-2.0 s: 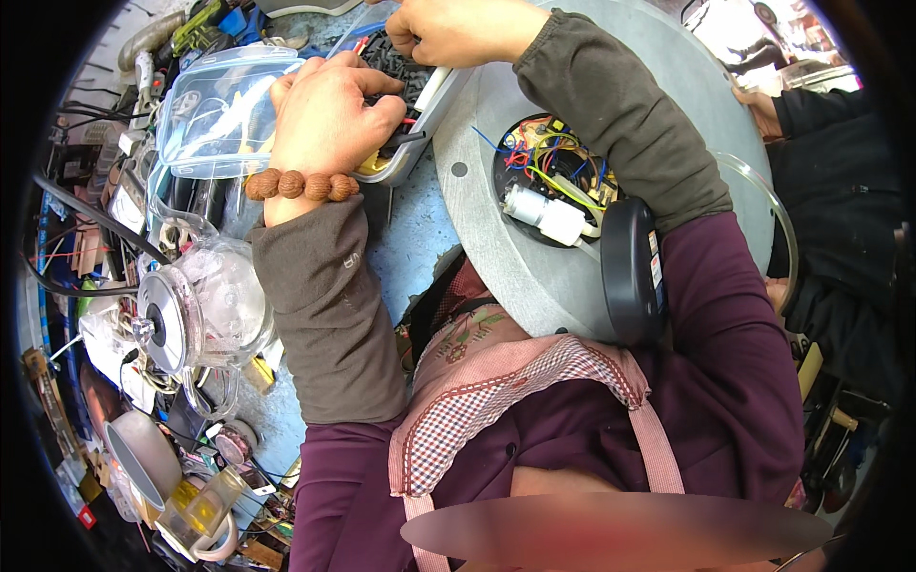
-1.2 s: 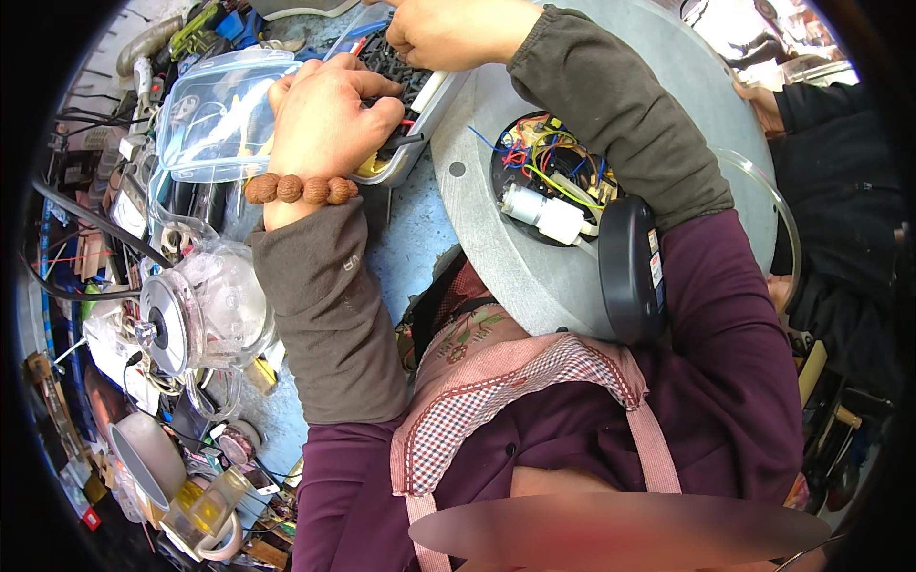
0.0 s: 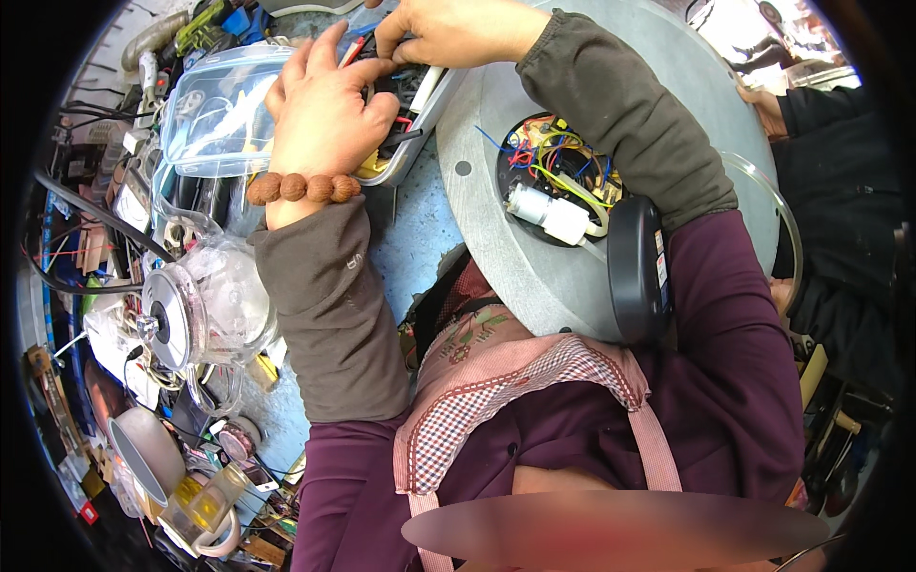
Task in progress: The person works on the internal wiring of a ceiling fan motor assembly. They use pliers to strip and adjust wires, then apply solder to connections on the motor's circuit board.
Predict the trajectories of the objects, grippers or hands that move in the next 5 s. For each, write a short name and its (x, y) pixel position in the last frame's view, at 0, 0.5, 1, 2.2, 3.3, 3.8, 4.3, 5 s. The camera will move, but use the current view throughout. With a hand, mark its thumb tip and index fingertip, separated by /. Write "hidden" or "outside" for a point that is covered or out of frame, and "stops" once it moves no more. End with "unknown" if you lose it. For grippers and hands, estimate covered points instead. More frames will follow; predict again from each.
left hand: (369, 94)/(380, 61) (374, 99)/(375, 80) (373, 101)/(376, 82) unknown
right hand: (405, 51)/(389, 52) (411, 47)/(397, 47) (419, 43)/(412, 41) (416, 48)/(409, 47) (423, 58)/(414, 56) (424, 60)/(415, 58) (396, 31)/(396, 28) (378, 44)/(367, 35)

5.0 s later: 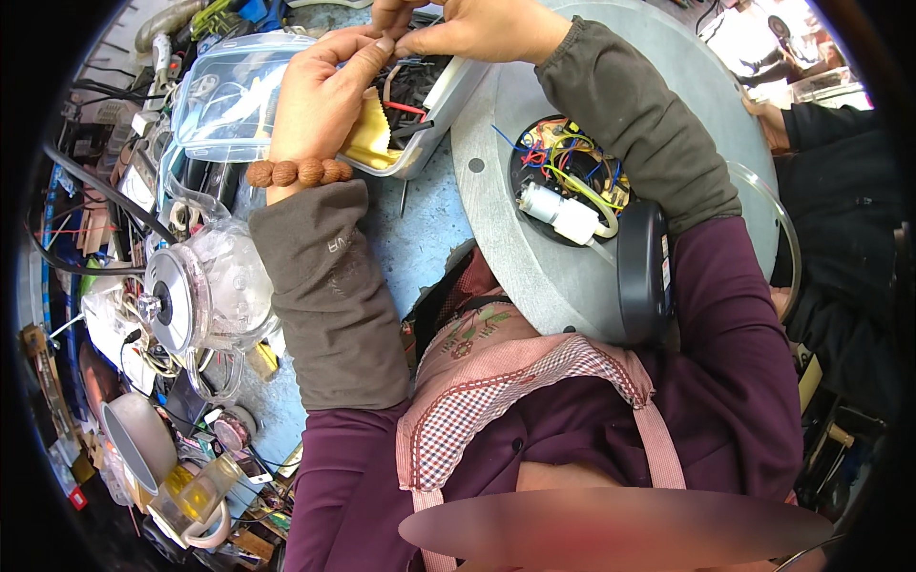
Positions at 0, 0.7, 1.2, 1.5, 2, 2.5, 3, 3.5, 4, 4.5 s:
left hand: (382, 43)/(387, 46) (349, 33)/(356, 33) (335, 40)/(356, 36) (338, 41)/(356, 37) (339, 43)/(359, 37) (344, 41)/(362, 36) (349, 43)/(366, 35) (348, 45)/(364, 38) (383, 49)/(379, 43) (387, 52)/(381, 53)
right hand: (401, 37)/(391, 27) (432, 51)/(425, 48) (420, 45)/(401, 40) (429, 45)/(415, 42) (425, 45)/(409, 43) (428, 42)/(414, 43) (425, 42)/(418, 40) (421, 49)/(412, 43) (414, 30)/(405, 29) (408, 37)/(401, 31)

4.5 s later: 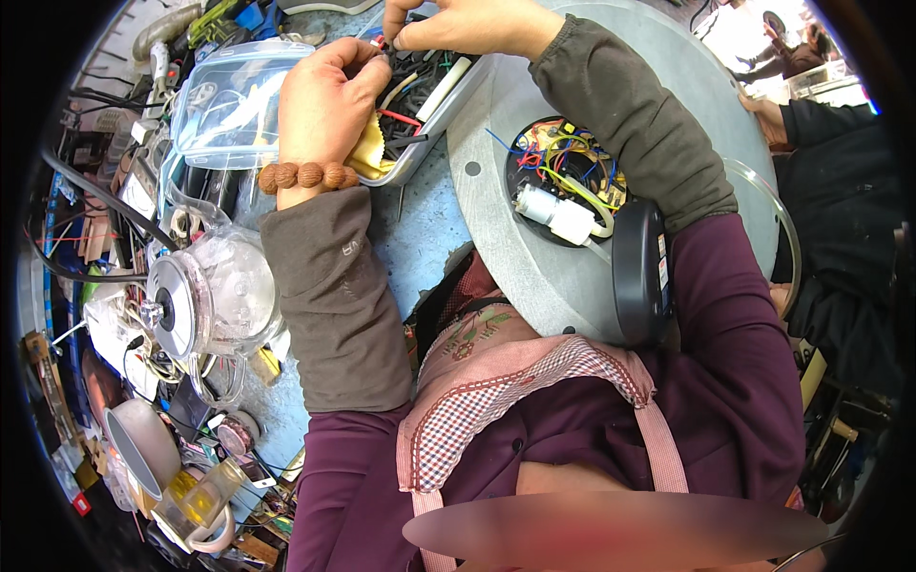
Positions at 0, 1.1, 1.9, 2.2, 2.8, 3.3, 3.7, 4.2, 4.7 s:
clear plastic box of tubing pieces: (402, 97) (402, 97) (402, 97) (402, 97) (402, 97) (402, 97) (402, 97) (402, 97) (383, 101)
left hand: (383, 57)/(377, 58) (339, 41)/(344, 38) (335, 39)/(340, 35) (335, 40)/(339, 35) (339, 38)/(342, 34) (369, 41)/(369, 39) (378, 46)/(382, 44) (362, 56)/(374, 56) (294, 88)/(290, 103)
right hand: (403, 42)/(396, 36) (427, 48)/(416, 48) (422, 35)/(410, 27) (414, 18)/(407, 15) (416, 58)/(405, 59) (395, 26)/(384, 15) (395, 34)/(381, 22) (389, 45)/(364, 30) (441, 129)/(432, 108)

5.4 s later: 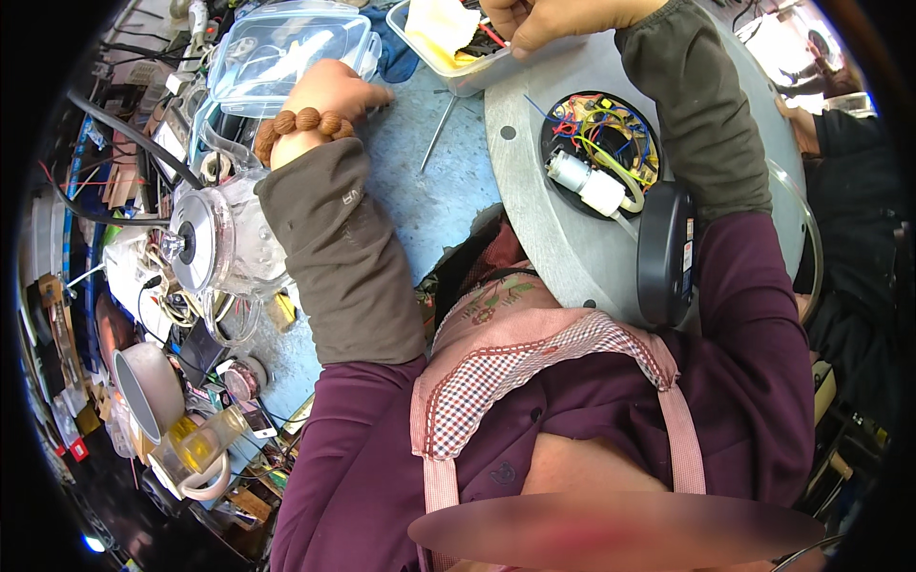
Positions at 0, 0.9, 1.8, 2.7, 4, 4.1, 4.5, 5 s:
clear plastic box of tubing pieces: (475, 30) (493, 35) (503, 33) (514, 33) (512, 31) (510, 29) (499, 35) outside
clear plastic lid with blue seal: (289, 57) (322, 27) outside (512, 13) (524, 14) (518, 14) (493, 17) outside
left hand: (375, 87)/(352, 101) (284, 48)/(282, 62) (271, 8)/outside (425, 3)/outside (510, 80)/outside (508, 78)/outside (427, 5)/outside outside
right hand: (526, 50)/(520, 39) (493, 3)/outside outside outside (556, 48)/outside (551, 56)/outside (553, 51)/outside (590, 5)/outside

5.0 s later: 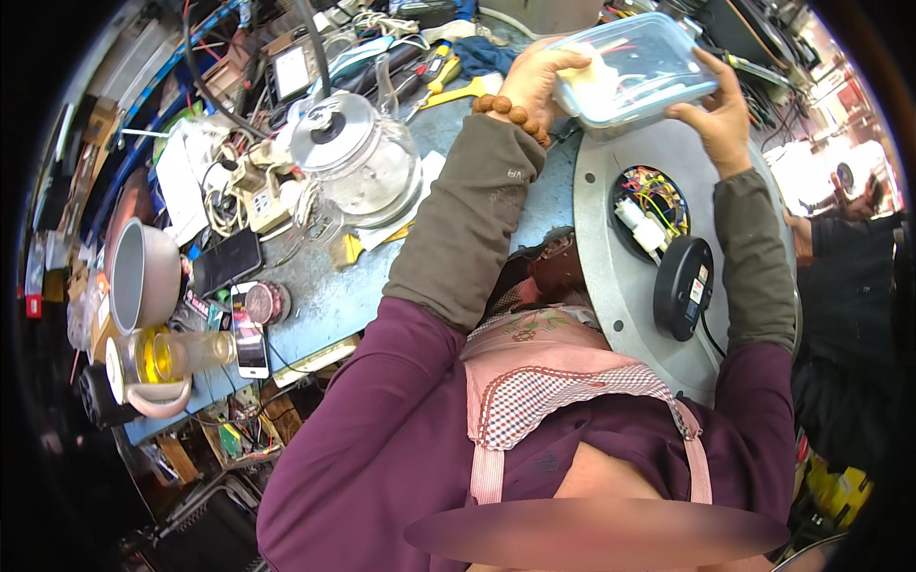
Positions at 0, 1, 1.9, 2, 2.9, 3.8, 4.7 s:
clear plastic box of tubing pieces: (633, 83) (405, 19) (426, 17) stops
clear plastic lid with blue seal: (633, 69) (407, 8) (426, 7) stops
black soldering iron stand with tray: hidden hidden hidden hidden hidden (656, 96) (670, 121)
left hand: (582, 57)/(580, 41) (410, 28)/(372, 66) (586, 86)/(587, 78) (594, 107)/(595, 101) (592, 138)/(596, 134) (593, 143)/(594, 131) (595, 140)/(597, 126)
right hand: (667, 105)/(688, 50) (750, 275)/(755, 240) (746, 253)/(750, 233) (737, 187)/(738, 173) (706, 84)/(704, 84) (660, 121)/(666, 122) (847, 199)/(843, 178)

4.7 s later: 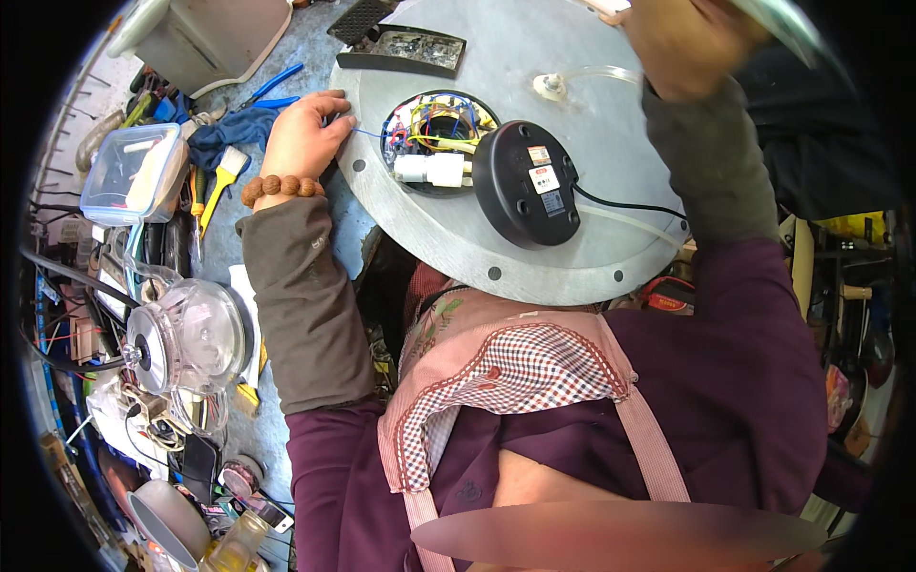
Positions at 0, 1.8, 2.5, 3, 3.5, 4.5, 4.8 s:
soldering iron with clear handle: (776, 23) (536, 10) (546, 18) (550, 24) (558, 30) hidden hidden
left hand: (348, 120)/(344, 104) (318, 106)/(316, 98) (316, 108)/(313, 101) (317, 110)/(312, 103) (312, 113)/(309, 107) (299, 104)/(295, 97) (285, 100)/(281, 92)
right hand: outside (485, 24)/outside (509, 21)/(505, 2) (504, 25)/outside (499, 29)/(503, 15) outside outside

